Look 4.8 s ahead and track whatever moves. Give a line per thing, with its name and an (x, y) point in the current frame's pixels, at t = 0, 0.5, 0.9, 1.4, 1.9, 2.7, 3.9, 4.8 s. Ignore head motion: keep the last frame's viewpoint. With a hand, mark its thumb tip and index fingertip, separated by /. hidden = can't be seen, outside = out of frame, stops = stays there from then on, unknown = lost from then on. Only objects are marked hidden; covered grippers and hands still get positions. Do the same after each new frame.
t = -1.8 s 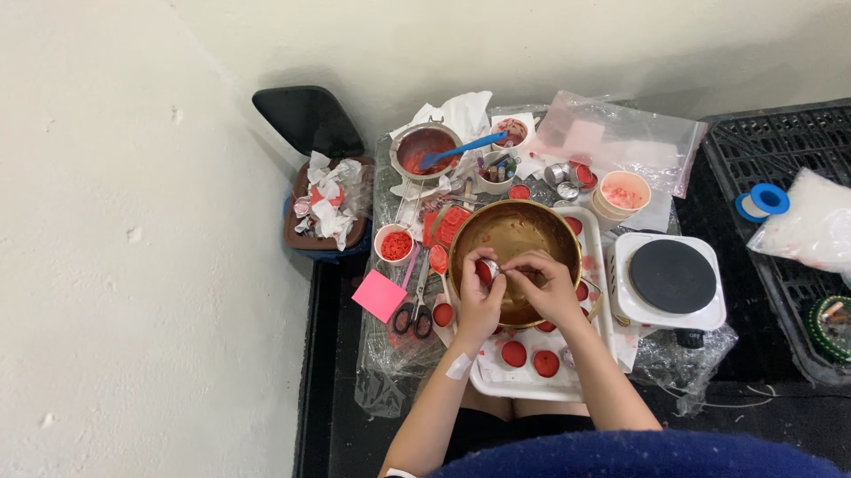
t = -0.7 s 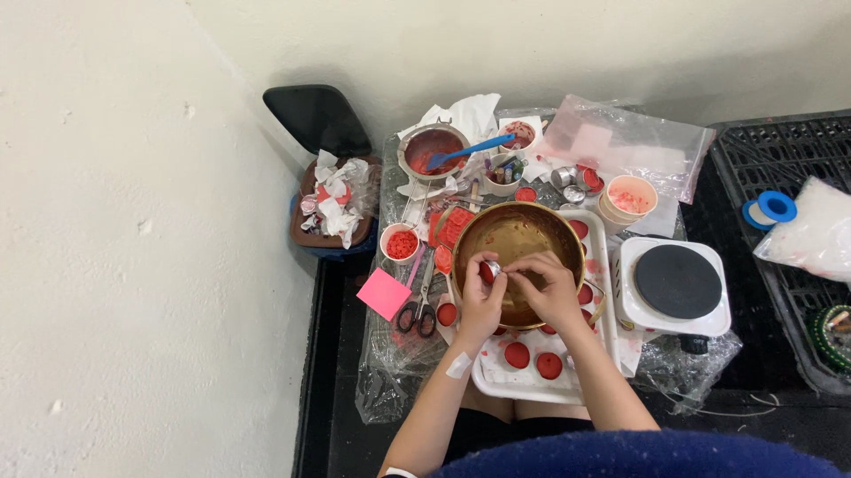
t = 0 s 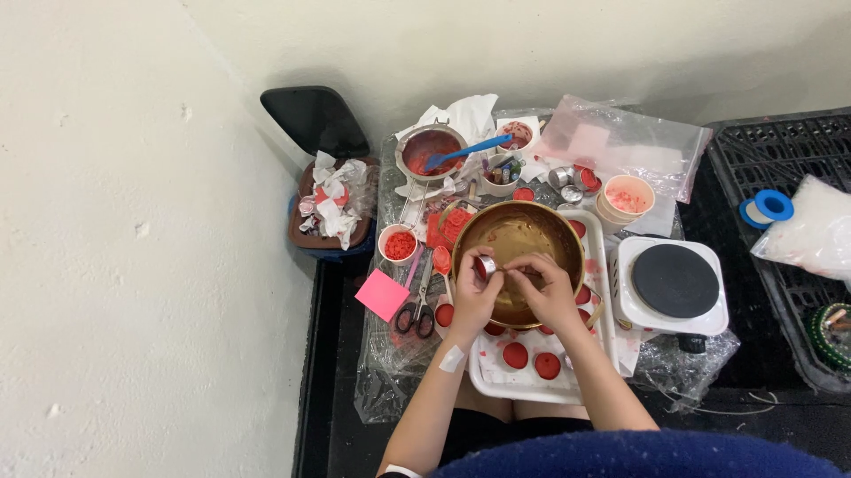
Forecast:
left hand: (501, 272)/(490, 251) (498, 274)/(486, 243) (494, 269)/(483, 243) (474, 258)/(492, 246) (481, 261)/(489, 237) (477, 256)/(496, 238) (490, 259)/(516, 258) (489, 267)/(492, 240)
right hand: (514, 274)/(510, 267) (508, 275)/(502, 268) (513, 269)/(511, 270) (521, 264)/(513, 262) (508, 273)/(510, 261) (514, 274)/(512, 266) (513, 277)/(510, 268) (521, 259)/(523, 240)

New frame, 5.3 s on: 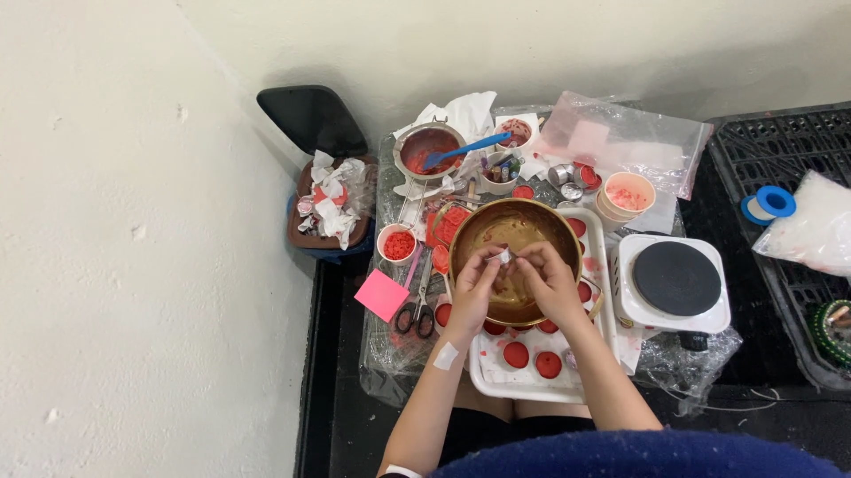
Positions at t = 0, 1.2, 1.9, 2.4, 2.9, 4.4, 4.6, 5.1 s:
red tealight in metal cup: (501, 256) (502, 256) (496, 268) (495, 358) stops
red tealight in metal cup: (493, 327) (493, 327) (493, 327) (493, 327) (493, 327) (506, 222) (502, 231) (503, 231)
gold metal pan: (515, 262) (515, 262) (515, 262) (515, 262) (506, 270) (526, 236) stops
left hand: (495, 261)/(501, 250) (496, 261)/(504, 248) (511, 279)/(492, 263) (499, 380)/(488, 371) (500, 370)/(486, 347) (497, 225)/(509, 212) (486, 222)/(509, 215) (487, 221)/(511, 211)
right hand: (521, 263)/(520, 257) (520, 263)/(520, 258) (533, 267)/(535, 260) (528, 311)/(535, 294) (534, 271)/(546, 273) (531, 231)/(519, 220) (533, 233)/(520, 216) (525, 238)/(523, 237)

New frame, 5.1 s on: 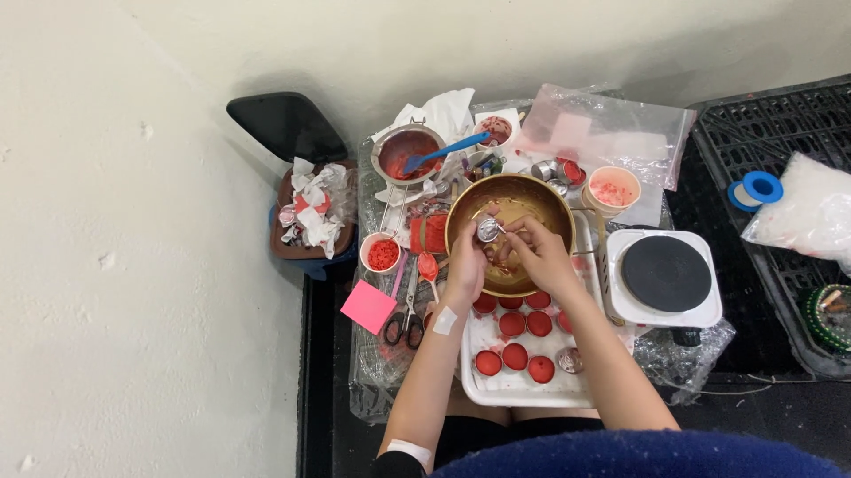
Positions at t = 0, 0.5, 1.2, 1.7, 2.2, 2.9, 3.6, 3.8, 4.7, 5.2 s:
left hand: (469, 221)/(494, 209) (475, 224)/(500, 220) (469, 225)/(495, 218) (485, 229)/(489, 212) (499, 240)/(498, 214) (498, 243)/(495, 233) (488, 251)/(483, 221) (485, 250)/(481, 219) (496, 239)/(496, 222) (494, 236)/(497, 225)

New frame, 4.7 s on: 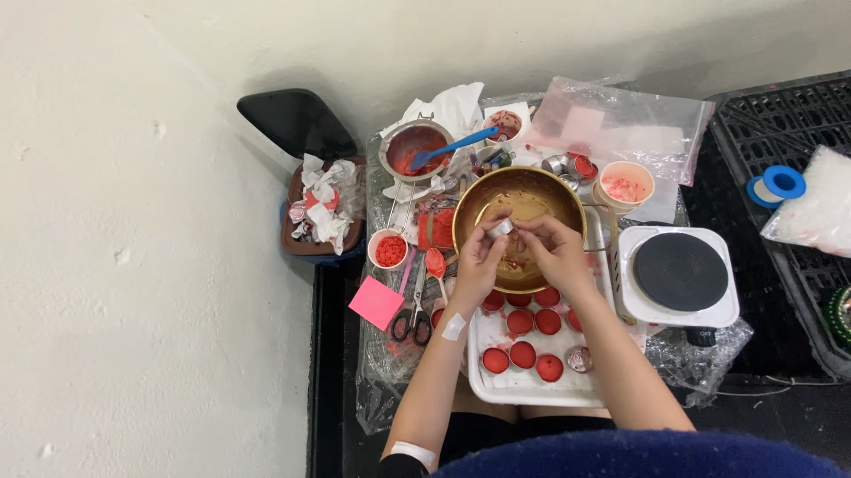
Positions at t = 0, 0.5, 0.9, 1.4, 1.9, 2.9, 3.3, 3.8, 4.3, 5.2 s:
left hand: (504, 238)/(505, 221) (503, 234)/(505, 223) (509, 238)/(512, 224) (511, 235)/(512, 224) (472, 221)/(486, 215) (498, 227)/(504, 213) (498, 227)/(504, 214) (499, 228)/(505, 219) (499, 227)/(503, 215) (488, 226)/(490, 212)

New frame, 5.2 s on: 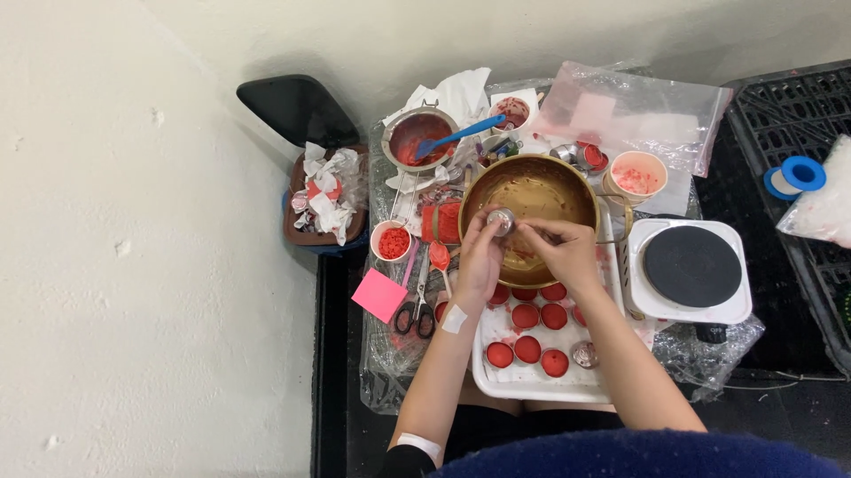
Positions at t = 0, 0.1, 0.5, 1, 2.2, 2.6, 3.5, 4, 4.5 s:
red tealight in metal cup: (500, 222) (501, 223) (501, 220) (504, 223) (491, 224) (490, 334) hidden hidden (504, 325)
red tealight in metal cup: (525, 316) (525, 316) (525, 316) (525, 316) (525, 316) (525, 316) (525, 316) (528, 334) (526, 278)
gold metal pan: (528, 220) (528, 220) (528, 220) (528, 220) (528, 220) (528, 220) (527, 253) stops
left hand: (495, 220)/(497, 206) (494, 222)/(495, 205) (502, 226)/(492, 207) (508, 231)/(497, 212) (497, 226)/(489, 205) (503, 332)/(503, 319) (532, 335)/(515, 318) (532, 343)/(512, 324) (510, 283)/(519, 276)
right hand: (524, 229)/(523, 220) (524, 230)/(526, 224) (532, 225)/(533, 220) (527, 228)/(530, 224) (534, 222)/(534, 225) (525, 255)/(528, 247) (541, 312)/(547, 304) (567, 286)/(568, 268) (525, 305)/(527, 261)

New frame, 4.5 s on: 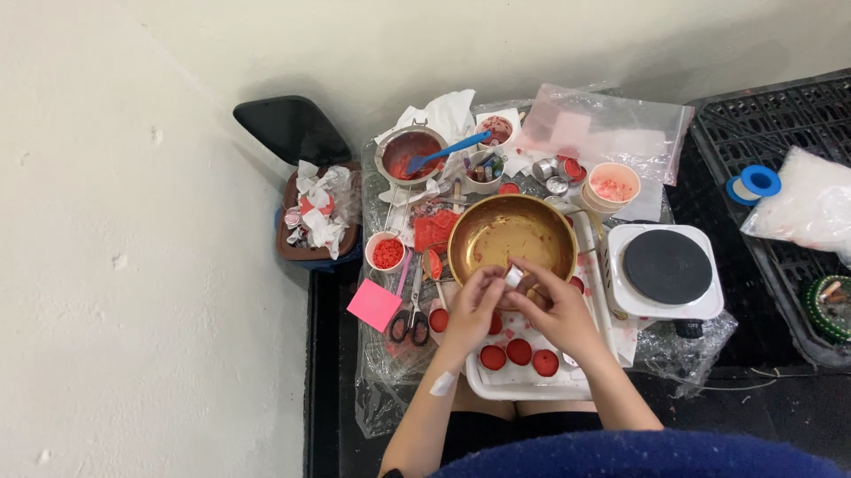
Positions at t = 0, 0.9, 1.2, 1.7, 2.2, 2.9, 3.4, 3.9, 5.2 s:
right hand: (512, 301)/(512, 259) (524, 291)/(517, 280) (524, 287)/(517, 279) (525, 281)/(519, 273) (530, 286)/(521, 277) (534, 283)/(527, 274) (527, 286)/(519, 277) (534, 279)/(522, 264) (526, 286)/(521, 277)

